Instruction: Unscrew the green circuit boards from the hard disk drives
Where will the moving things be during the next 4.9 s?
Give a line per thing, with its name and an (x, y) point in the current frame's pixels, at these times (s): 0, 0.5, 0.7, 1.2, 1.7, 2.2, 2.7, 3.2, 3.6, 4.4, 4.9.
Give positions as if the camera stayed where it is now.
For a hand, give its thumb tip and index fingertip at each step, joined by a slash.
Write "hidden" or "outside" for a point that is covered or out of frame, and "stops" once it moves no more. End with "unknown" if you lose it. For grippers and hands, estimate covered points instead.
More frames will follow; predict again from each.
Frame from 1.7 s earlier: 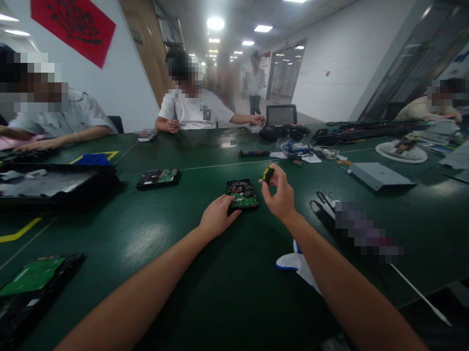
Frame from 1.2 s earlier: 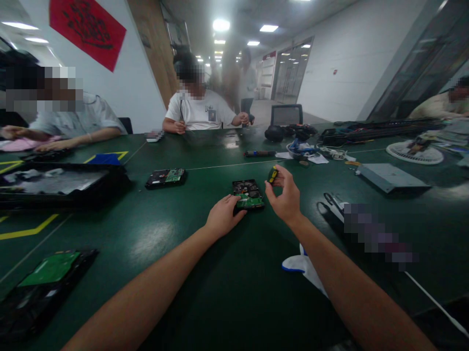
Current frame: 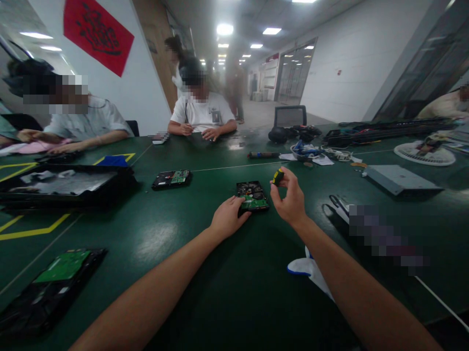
yellow and black screwdriver: (278, 177) (279, 178) (276, 180) (277, 179) (276, 180) (278, 179) (278, 180) (277, 179) (276, 181) (281, 181) (281, 198)
left hand: (249, 212)/(246, 198) (249, 212)/(245, 198) (249, 212)/(245, 198) (249, 212)/(245, 198) (250, 211)/(245, 199) (250, 211)/(246, 200) (249, 211)/(244, 199) (249, 211)/(244, 201) (249, 212)/(245, 201) (249, 211)/(245, 201) (256, 197)/(240, 188)
right hand: (273, 186)/(282, 167) (274, 186)/(281, 167) (271, 187)/(280, 168) (270, 187)/(279, 168) (271, 187)/(280, 169) (273, 187)/(281, 168) (273, 187)/(281, 168) (272, 188)/(280, 167) (271, 189)/(279, 167) (272, 188)/(285, 167) (276, 200)/(275, 194)

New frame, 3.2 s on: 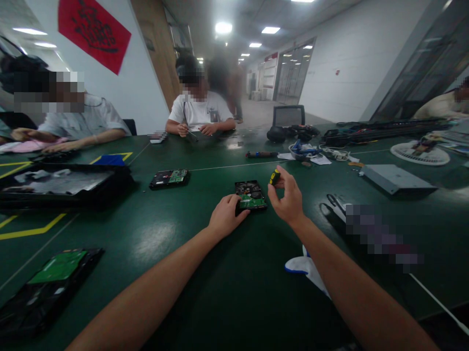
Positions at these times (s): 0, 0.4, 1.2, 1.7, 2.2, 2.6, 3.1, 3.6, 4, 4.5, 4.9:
yellow and black screwdriver: (275, 178) (274, 180) (279, 180) (279, 198) (286, 195) (288, 201) (296, 212) hidden hidden hidden hidden
black hard disk drive: (250, 195) (250, 195) (250, 195) (251, 195) (260, 196) (245, 218) (229, 229) (228, 229) (221, 235) (197, 263) (175, 286)
black hard disk drive: (45, 291) (45, 291) (45, 291) (45, 291) (45, 291) (45, 291) (45, 291) (51, 285) (61, 280) (129, 235) (180, 210)
green circuit board: (252, 203) (252, 202) (252, 202) (255, 202) (243, 208) (232, 212) (218, 218) (218, 217) (216, 221) (191, 241) (172, 258)
green circuit board: (58, 266) (58, 266) (58, 266) (58, 266) (58, 266) (58, 266) (58, 266) (60, 266) (68, 262) (139, 220) (188, 200)
left hand: (247, 210)/(243, 200) (247, 211)/(243, 200) (247, 210)/(243, 200) (254, 196)/(238, 187) (272, 198)/(256, 173) (241, 234)/(257, 193) (144, 249)/(133, 215) (77, 268)/(39, 253) (78, 266)/(61, 248) (147, 228)/(133, 210) (196, 209)/(183, 195)
right hand: (270, 187)/(278, 166) (269, 188)/(277, 166) (270, 187)/(283, 166) (274, 199)/(274, 194) (280, 197)/(281, 192) (281, 196)/(277, 194) (269, 199)/(269, 201) (226, 244)/(237, 224) (218, 256)/(228, 221) (190, 276)/(207, 239) (172, 300)/(193, 266)

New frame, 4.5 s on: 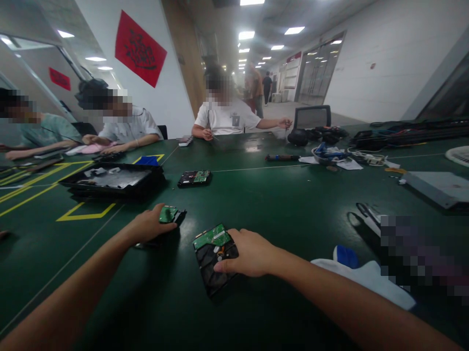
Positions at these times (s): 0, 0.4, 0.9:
black hard disk drive: (216, 259) (197, 278) (200, 277)
black hard disk drive: (161, 227) (203, 209) (214, 211)
green circuit board: (212, 238) (195, 252) (197, 250)
green circuit board: (169, 214) (210, 200) (217, 199)
left hand: (175, 222)/(164, 206) (217, 208)/(206, 195) (188, 230)/(175, 220)
right hand: (213, 270)/(227, 238) (197, 288)/(214, 261) (229, 235)/(241, 200)

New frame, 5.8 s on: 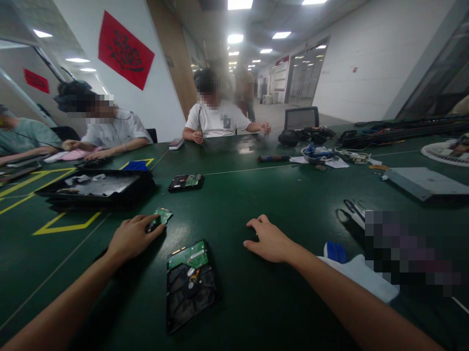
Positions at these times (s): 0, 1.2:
right hand: (245, 242)/(246, 224) (296, 207)/(296, 197)

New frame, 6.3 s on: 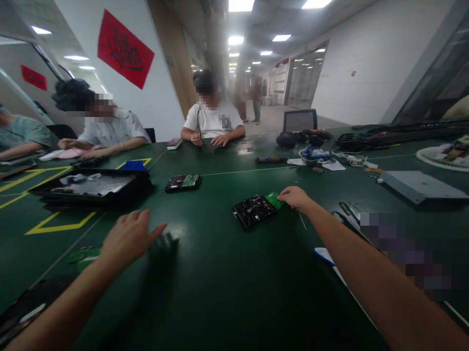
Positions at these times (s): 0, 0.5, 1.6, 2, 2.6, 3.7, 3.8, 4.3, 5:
yellow and black screwdriver: (299, 212) (305, 205) (297, 198) (302, 200) hidden (291, 200) (289, 198) (294, 198) (296, 200)
black hard disk drive: (254, 211) (258, 209) (245, 211) stops
green circuit board: (275, 200) (279, 199) (281, 186) (279, 184) (270, 199) (271, 179) (272, 178) (277, 182) (277, 185)
left hand: (180, 222)/(168, 211) (264, 220)/(248, 196) (247, 220)/(240, 197) (318, 304)/(319, 262) outside/(355, 309) (338, 332)/(341, 290) (337, 331)/(340, 288) (320, 292)/(322, 276) (294, 244)/(297, 234)
right hand: (277, 198)/(279, 198) (284, 194)/(284, 195) (288, 184)/(290, 184) (283, 180)/(283, 179) (277, 194)/(273, 195) (277, 179)/(279, 179) (277, 180)/(280, 182) (285, 184)/(284, 179) (284, 185)/(285, 182)

